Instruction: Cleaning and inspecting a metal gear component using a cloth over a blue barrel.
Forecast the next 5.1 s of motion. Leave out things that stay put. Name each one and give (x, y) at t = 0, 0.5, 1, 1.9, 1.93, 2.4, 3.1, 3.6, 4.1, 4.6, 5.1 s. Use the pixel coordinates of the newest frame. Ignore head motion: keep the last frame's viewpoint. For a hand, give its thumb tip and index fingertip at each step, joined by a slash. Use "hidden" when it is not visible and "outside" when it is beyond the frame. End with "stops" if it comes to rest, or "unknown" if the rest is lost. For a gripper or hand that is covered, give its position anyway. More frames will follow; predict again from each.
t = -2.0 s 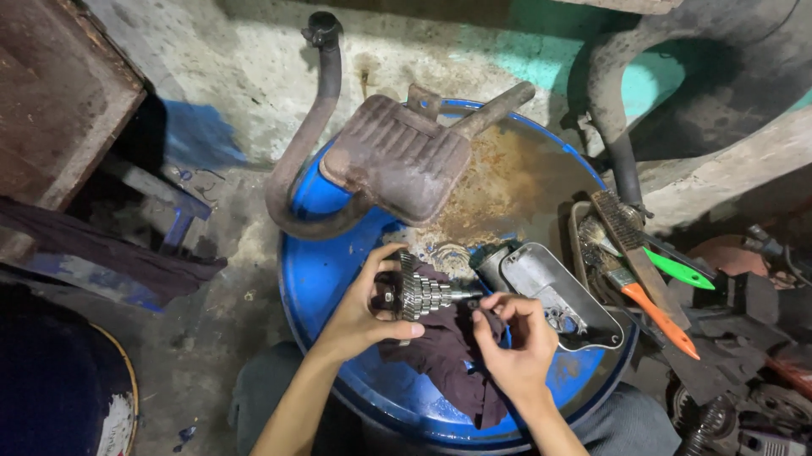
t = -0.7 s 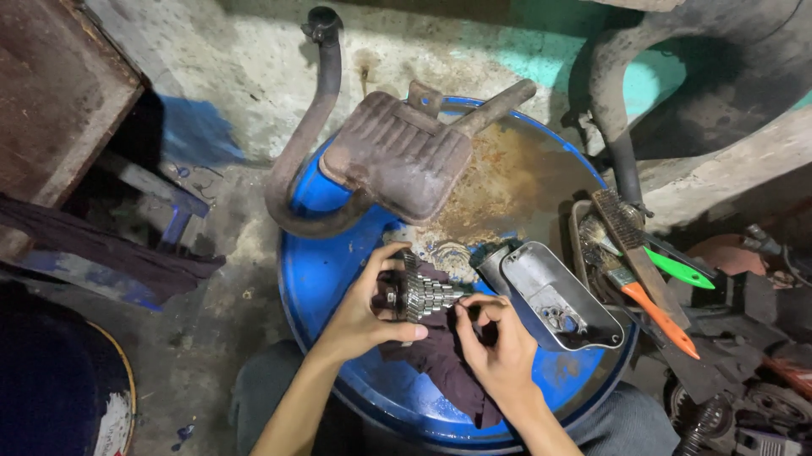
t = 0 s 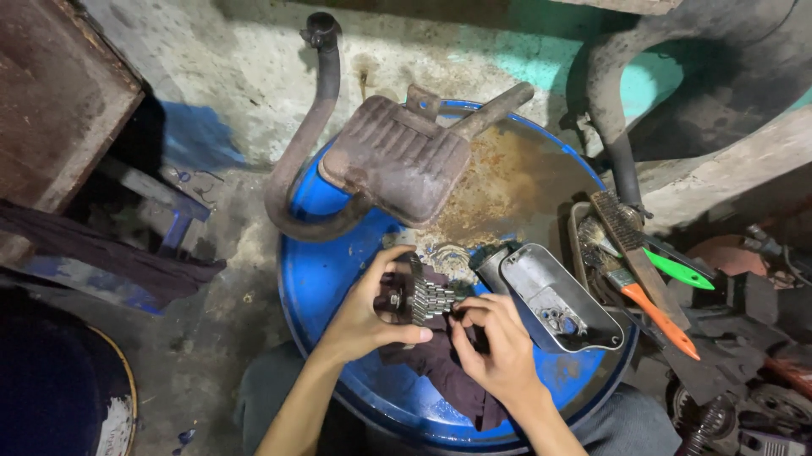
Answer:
metal gear cluster shaft: (425, 296) (426, 311) (427, 318) (421, 301) (421, 302) (417, 310) (428, 313) stops
left hand: (431, 336)/(417, 252) (425, 364)/(423, 263) (421, 372)/(429, 271) (422, 340)/(424, 255) (422, 339)/(422, 251) (401, 349)/(416, 280) (424, 356)/(443, 285) (427, 349)/(440, 282) stops
right hand: (454, 320)/(466, 326) (461, 328)/(462, 314) (461, 336)/(460, 321) (499, 361)/(528, 356) (501, 354)/(529, 350) (489, 336)/(500, 330) (456, 337)/(459, 322) (453, 330)/(451, 322) (460, 333)/(457, 321) (473, 321)/(467, 314) (454, 330)/(455, 316)

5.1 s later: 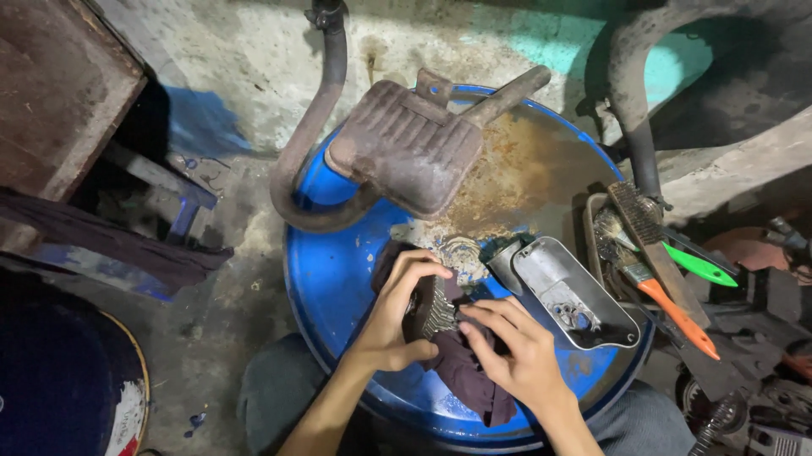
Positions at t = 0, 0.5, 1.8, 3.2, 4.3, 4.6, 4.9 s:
metal gear cluster shaft: (435, 309) (438, 309) (435, 308) (423, 296) (418, 299) (425, 302) (427, 303)
dark purple cloth: (461, 362) (461, 365) (464, 357) (446, 353) (456, 350) stops
left hand: (438, 349)/(451, 277) (441, 349)/(454, 278) (437, 336)/(444, 271) (415, 322)/(419, 259) (405, 326)/(419, 259) (414, 331)/(425, 264) (418, 332)/(429, 263)
right hand: (463, 326)/(463, 312) (467, 325)/(465, 319) (483, 321)/(505, 314) (459, 334)/(480, 352) (492, 308)/(497, 304) (471, 317)/(486, 300) (475, 318)/(470, 311)

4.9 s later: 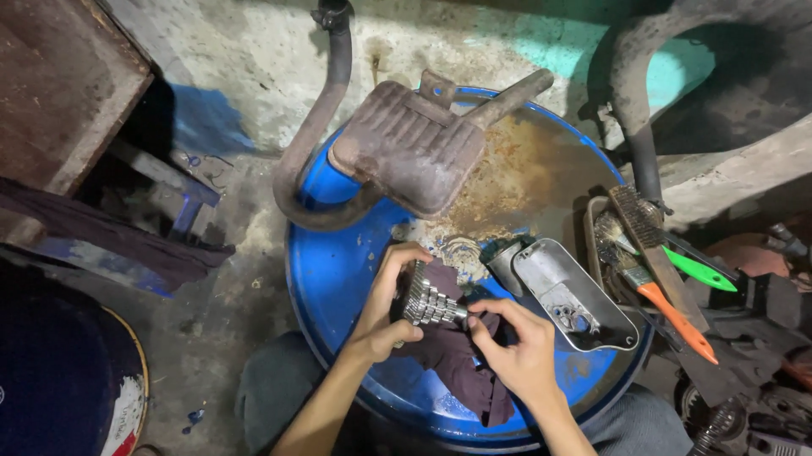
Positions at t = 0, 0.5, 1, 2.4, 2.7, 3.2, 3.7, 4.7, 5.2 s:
right hand: (475, 318)/(470, 311) (472, 330)/(500, 323) (492, 328)/(506, 332) (485, 323)/(475, 316) (488, 311)/(482, 306) (469, 318)/(464, 304) (475, 327)/(470, 312) (472, 327)/(474, 320) (492, 292)/(484, 285)

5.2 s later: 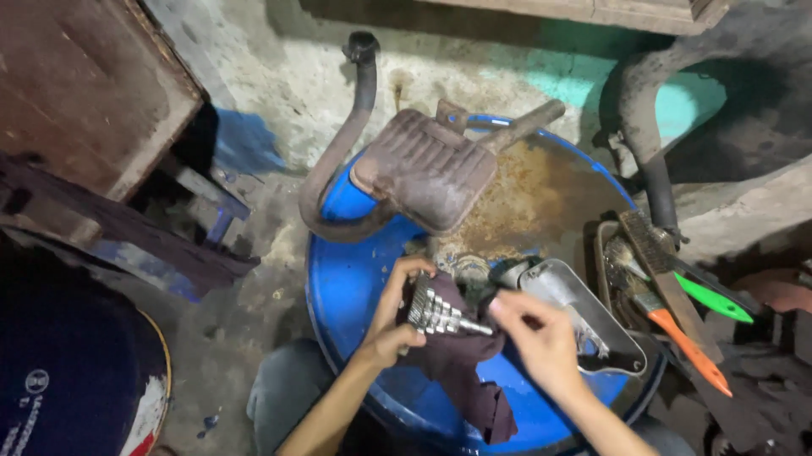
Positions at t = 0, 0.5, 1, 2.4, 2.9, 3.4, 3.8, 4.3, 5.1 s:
right hand: (495, 306)/(489, 300) (464, 340)/(469, 320) (474, 319)/(477, 310) (469, 317)/(474, 335) (468, 327)/(470, 319) (464, 330)/(456, 332) (462, 337)/(468, 318) (462, 339)/(470, 314) (460, 335)/(474, 339)

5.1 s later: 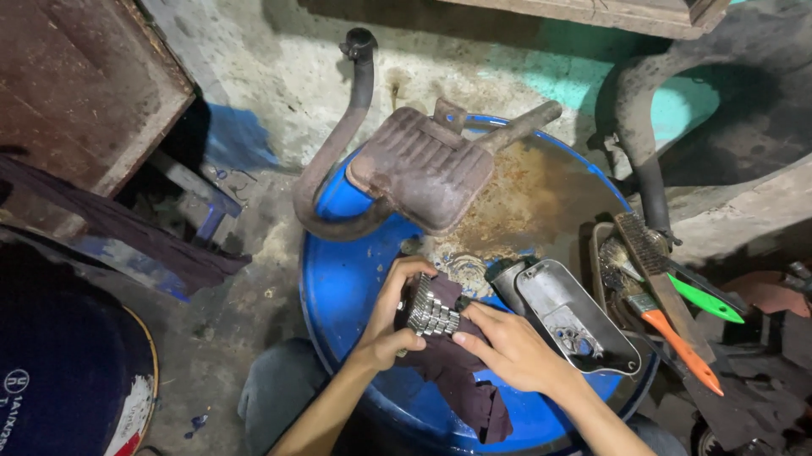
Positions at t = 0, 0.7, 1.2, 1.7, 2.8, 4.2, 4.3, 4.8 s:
right hand: (456, 334)/(470, 338) (461, 336)/(459, 313) (463, 320)/(485, 345) (461, 333)/(462, 309) (459, 338)/(462, 314) (455, 341)/(464, 320) (455, 341)/(462, 317) (472, 312)/(473, 322)

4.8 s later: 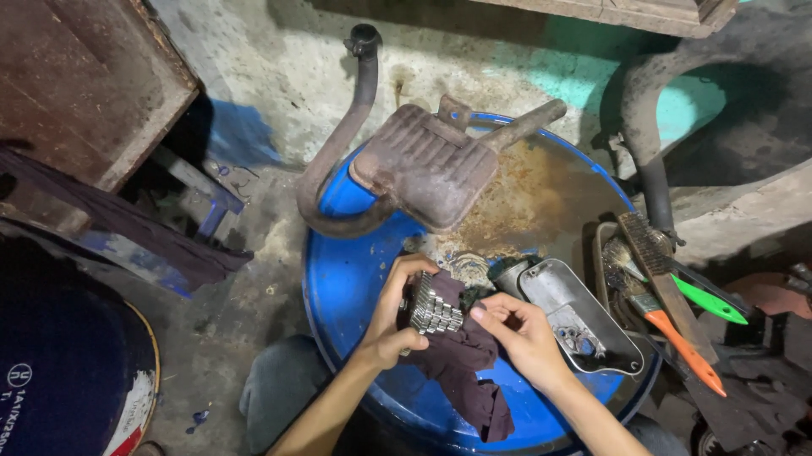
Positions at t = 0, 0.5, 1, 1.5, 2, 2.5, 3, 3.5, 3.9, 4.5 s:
right hand: (474, 310)/(476, 320) (509, 305)/(510, 306) (470, 330)/(472, 319) (464, 331)/(469, 321) (462, 341)/(462, 326) (462, 337)/(462, 325) (461, 337)/(460, 324) (462, 337)/(483, 339) stops

